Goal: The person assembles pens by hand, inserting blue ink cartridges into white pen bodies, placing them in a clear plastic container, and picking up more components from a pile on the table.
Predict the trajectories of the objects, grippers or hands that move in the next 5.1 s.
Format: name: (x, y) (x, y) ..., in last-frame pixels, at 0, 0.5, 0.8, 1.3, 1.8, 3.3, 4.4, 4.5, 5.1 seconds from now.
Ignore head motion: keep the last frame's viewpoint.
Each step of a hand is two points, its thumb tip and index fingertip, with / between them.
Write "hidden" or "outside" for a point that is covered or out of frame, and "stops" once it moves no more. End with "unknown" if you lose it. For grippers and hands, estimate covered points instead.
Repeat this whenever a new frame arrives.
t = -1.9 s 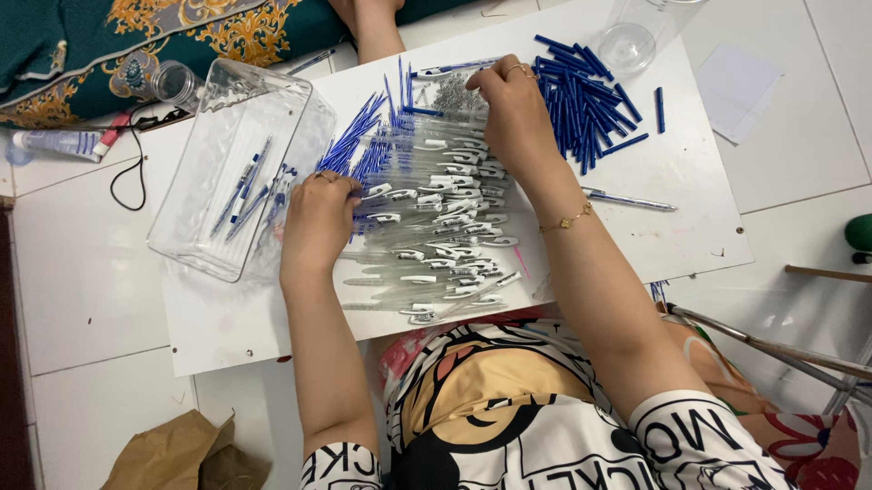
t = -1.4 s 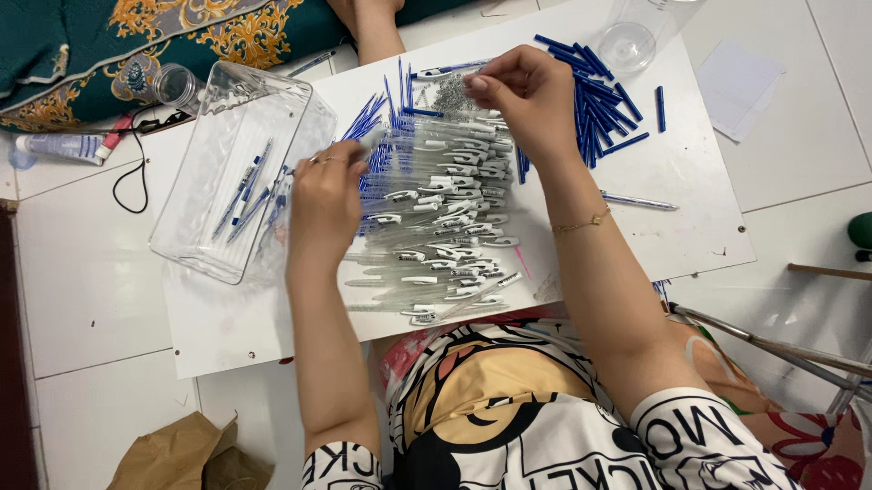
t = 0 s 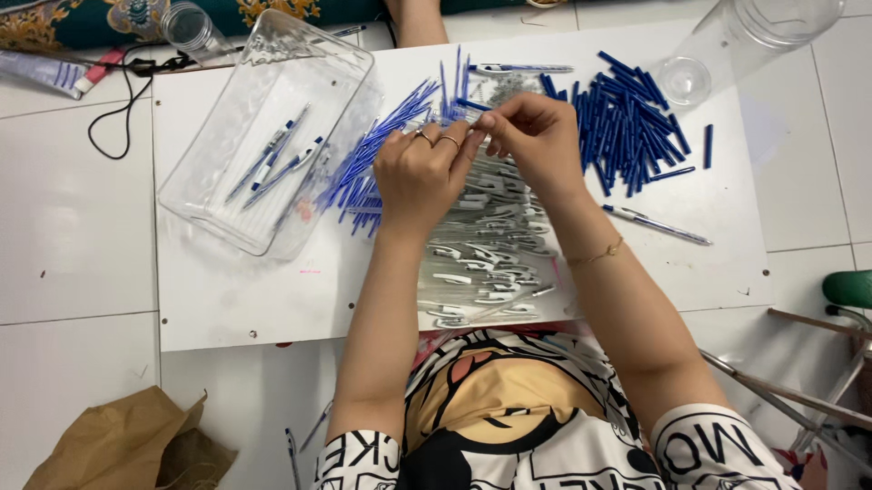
thin blue ink cartridge: hidden hidden hidden (399, 99) (532, 74) (487, 121) stops
dark blue plastic tube: hidden hidden hidden hidden hidden hidden hidden (577, 76) (542, 91)
left hand: (483, 135)/(467, 130) (369, 101)/(375, 105) (357, 99)/(365, 100) (368, 96)/(371, 96) (454, 118)/(454, 119) (459, 122)/(459, 121) stops
right hand: (477, 113)/(484, 120) (417, 96)/(413, 92) (410, 103)/(407, 109) (403, 104)/(405, 101) (529, 75)/(524, 84) (472, 127)/(469, 126) (578, 86)/(585, 100) (565, 75)/(576, 95) (538, 89)/(538, 94)

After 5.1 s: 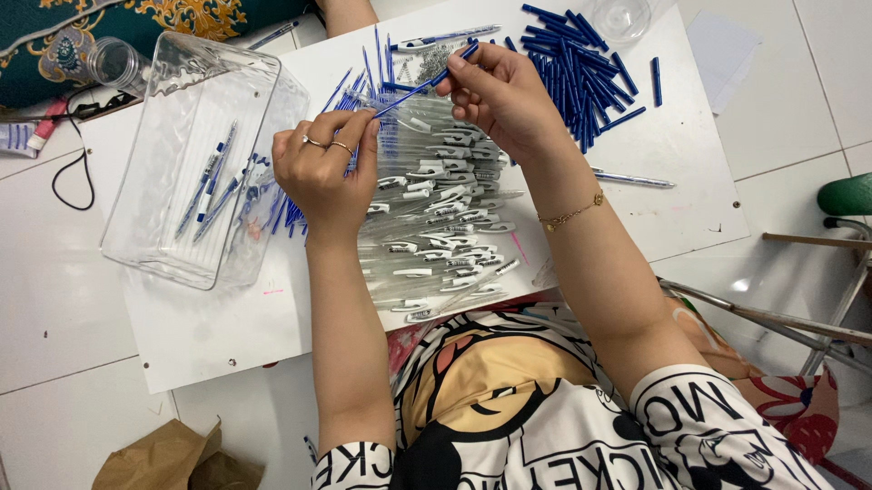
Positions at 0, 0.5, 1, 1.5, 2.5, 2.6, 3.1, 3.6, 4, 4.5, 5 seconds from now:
clear pen barrel with white clip: hidden hidden (381, 127) (384, 127) (399, 134) (398, 132) (401, 121) (400, 120) (400, 121) (397, 122) (383, 118)
dark blue plastic tube: (455, 64) (444, 73) (421, 101) (424, 100) hidden hidden hidden hidden hidden hidden hidden
left hand: (370, 113)/(374, 114) (372, 115)/(374, 116) (387, 126)/(376, 109) (381, 129)/(380, 118) (397, 138)/(398, 117) (400, 135)/(400, 113) (394, 138)/(392, 114) (395, 136)/(394, 122) (394, 135)/(397, 124) (392, 136)/(394, 124) (380, 132)/(377, 113)
right hand: (449, 62)/(452, 68) (438, 72)/(439, 76) (413, 101)/(417, 109) (417, 97)/(422, 108) (401, 143)/(401, 133) (415, 123)/(413, 133) (426, 84)/(429, 94) (426, 83)/(435, 97) (422, 86)/(430, 97) (419, 92)/(426, 102) (423, 82)/(417, 87)

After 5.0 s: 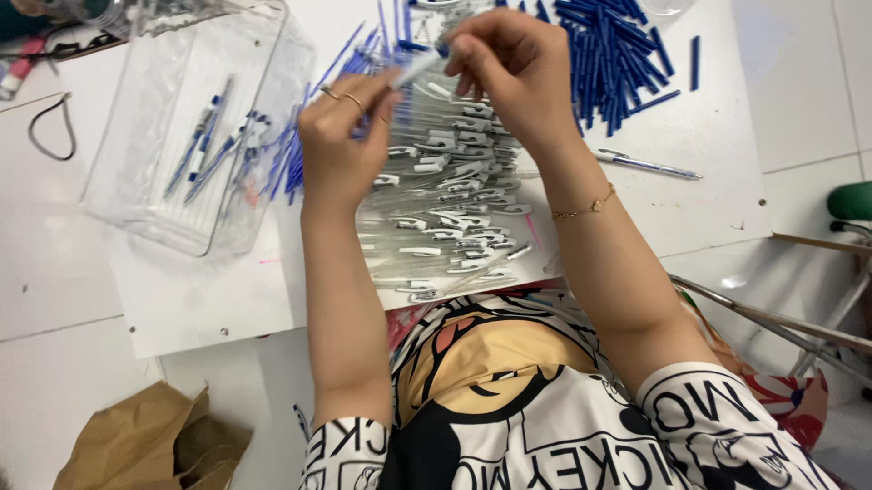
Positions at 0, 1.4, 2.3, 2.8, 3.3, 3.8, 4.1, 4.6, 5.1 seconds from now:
clear pen barrel with white clip: (411, 73) (254, 96) stops
thin blue ink cartridge: hidden hidden hidden hidden hidden (398, 126) (364, 93) (298, 31) (279, 41)
left hand: (400, 91)/(398, 69) (325, 84)/(321, 55) (331, 85)/(330, 80) (426, 93)/(412, 69) (425, 92)/(416, 75) (377, 65)/(380, 61) (340, 70)/(342, 69) (313, 44)/(316, 37) (238, 3)/outside
right hand: (455, 37)/(447, 42) (497, 36)/(494, 35) (475, 33)/(498, 35) (432, 61)/(447, 57) (420, 78)/(435, 74) (411, 98)/(406, 83) (381, 145)/(396, 158) (526, 275)/(510, 273) (517, 283)/(502, 268)

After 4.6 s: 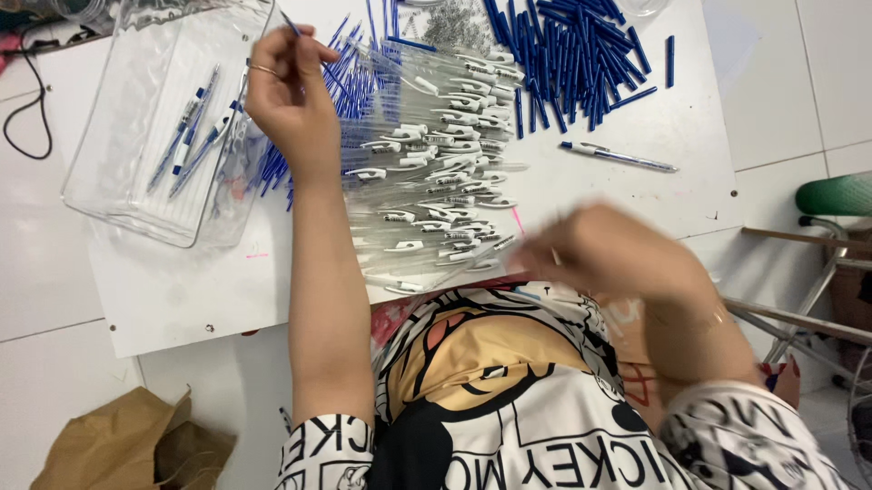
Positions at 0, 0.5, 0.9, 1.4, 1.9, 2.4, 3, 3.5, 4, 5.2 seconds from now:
clear pen barrel with white clip: hidden hidden (509, 319) outside (445, 33) (449, 39) (431, 68) (330, 34) (309, 14) (254, 59)
thin blue ink cartridge: (292, 27) (274, 35) (302, 55) (342, 52) (390, 79) (393, 86) (403, 105) (337, 98) (336, 63) (323, 69)
left hand: (306, 40)/(309, 34) outside (285, 30)/(294, 28) (340, 56)/(345, 50) (381, 85)/(397, 93) (383, 91)/(391, 108) (396, 95)/(411, 92) (326, 48)/(353, 62) (341, 64)/(341, 37) (305, 59)/(270, 53)
right hand: (517, 266)/(500, 266) (507, 280)/(492, 265) (558, 316)/(563, 320) (473, 7)/(469, 7) outside/(487, 5) outside/(497, 0) (460, 12)/(462, 24) (533, 17)/(540, 28) (529, 41)/(539, 48) (416, 77)/(420, 74)

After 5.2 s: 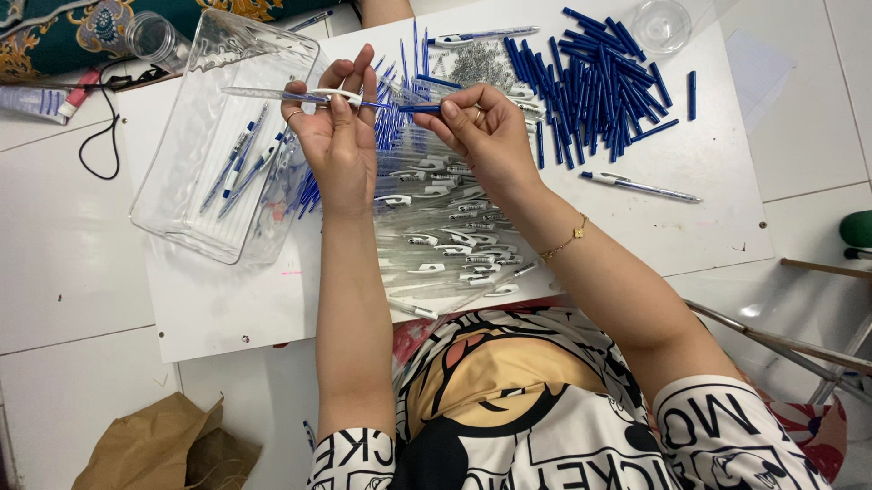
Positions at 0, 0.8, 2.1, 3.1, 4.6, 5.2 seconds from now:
clear pen barrel with white clip: (297, 95) (301, 94) (322, 93) (374, 98) (203, 151) (216, 166)
thin blue ink cartridge: (357, 103) (363, 104) (339, 98) hidden hidden hidden
left hand: (342, 95)/(311, 90) (352, 94)/(321, 88) (369, 97)/(343, 91) (416, 115)/(399, 108) (221, 118)/(225, 122) (230, 125)/(212, 121)
right hand: (442, 109)/(446, 107) (440, 111)/(449, 112) (435, 116)/(448, 118) (430, 140)/(442, 130) (384, 269)/(387, 242) (391, 292)/(400, 284)

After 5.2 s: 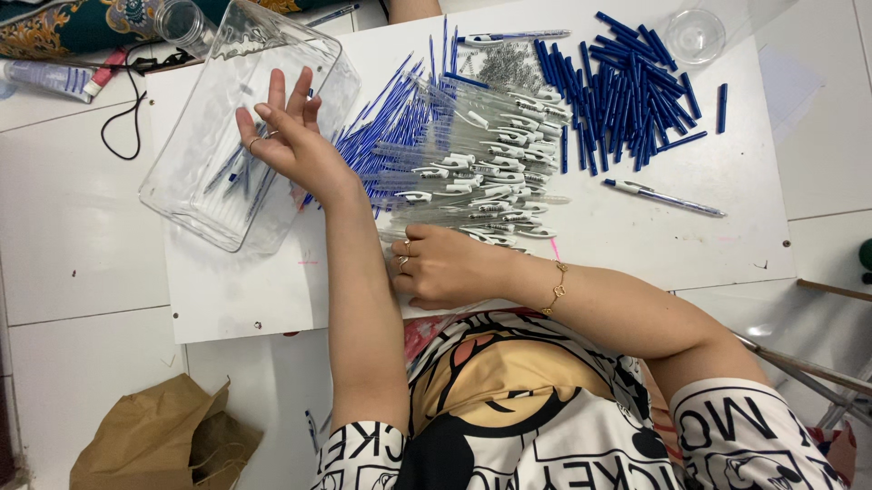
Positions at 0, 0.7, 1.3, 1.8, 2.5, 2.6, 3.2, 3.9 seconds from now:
clear pen barrel with white clip: hidden hidden hidden (529, 63) (536, 59) (529, 58) (502, 89) (498, 94)
thin blue ink cartridge: hidden hidden hidden (412, 119) (469, 106) (468, 103) (472, 106) (470, 111)
left hand: (261, 111)/(241, 106) (344, 149)/(343, 148) (343, 133)/(343, 135) (410, 89)/(411, 95) (453, 116)/(454, 110) (448, 110)/(451, 103) (443, 112)/(451, 104) (442, 115)/(455, 112)
right hand: (406, 286)/(416, 279) (419, 256)/(426, 257) (469, 166)/(459, 164) (535, 85)/(542, 94) (522, 82)/(514, 88) (507, 91)/(505, 90) (506, 103)/(506, 104) (499, 102)/(502, 93)

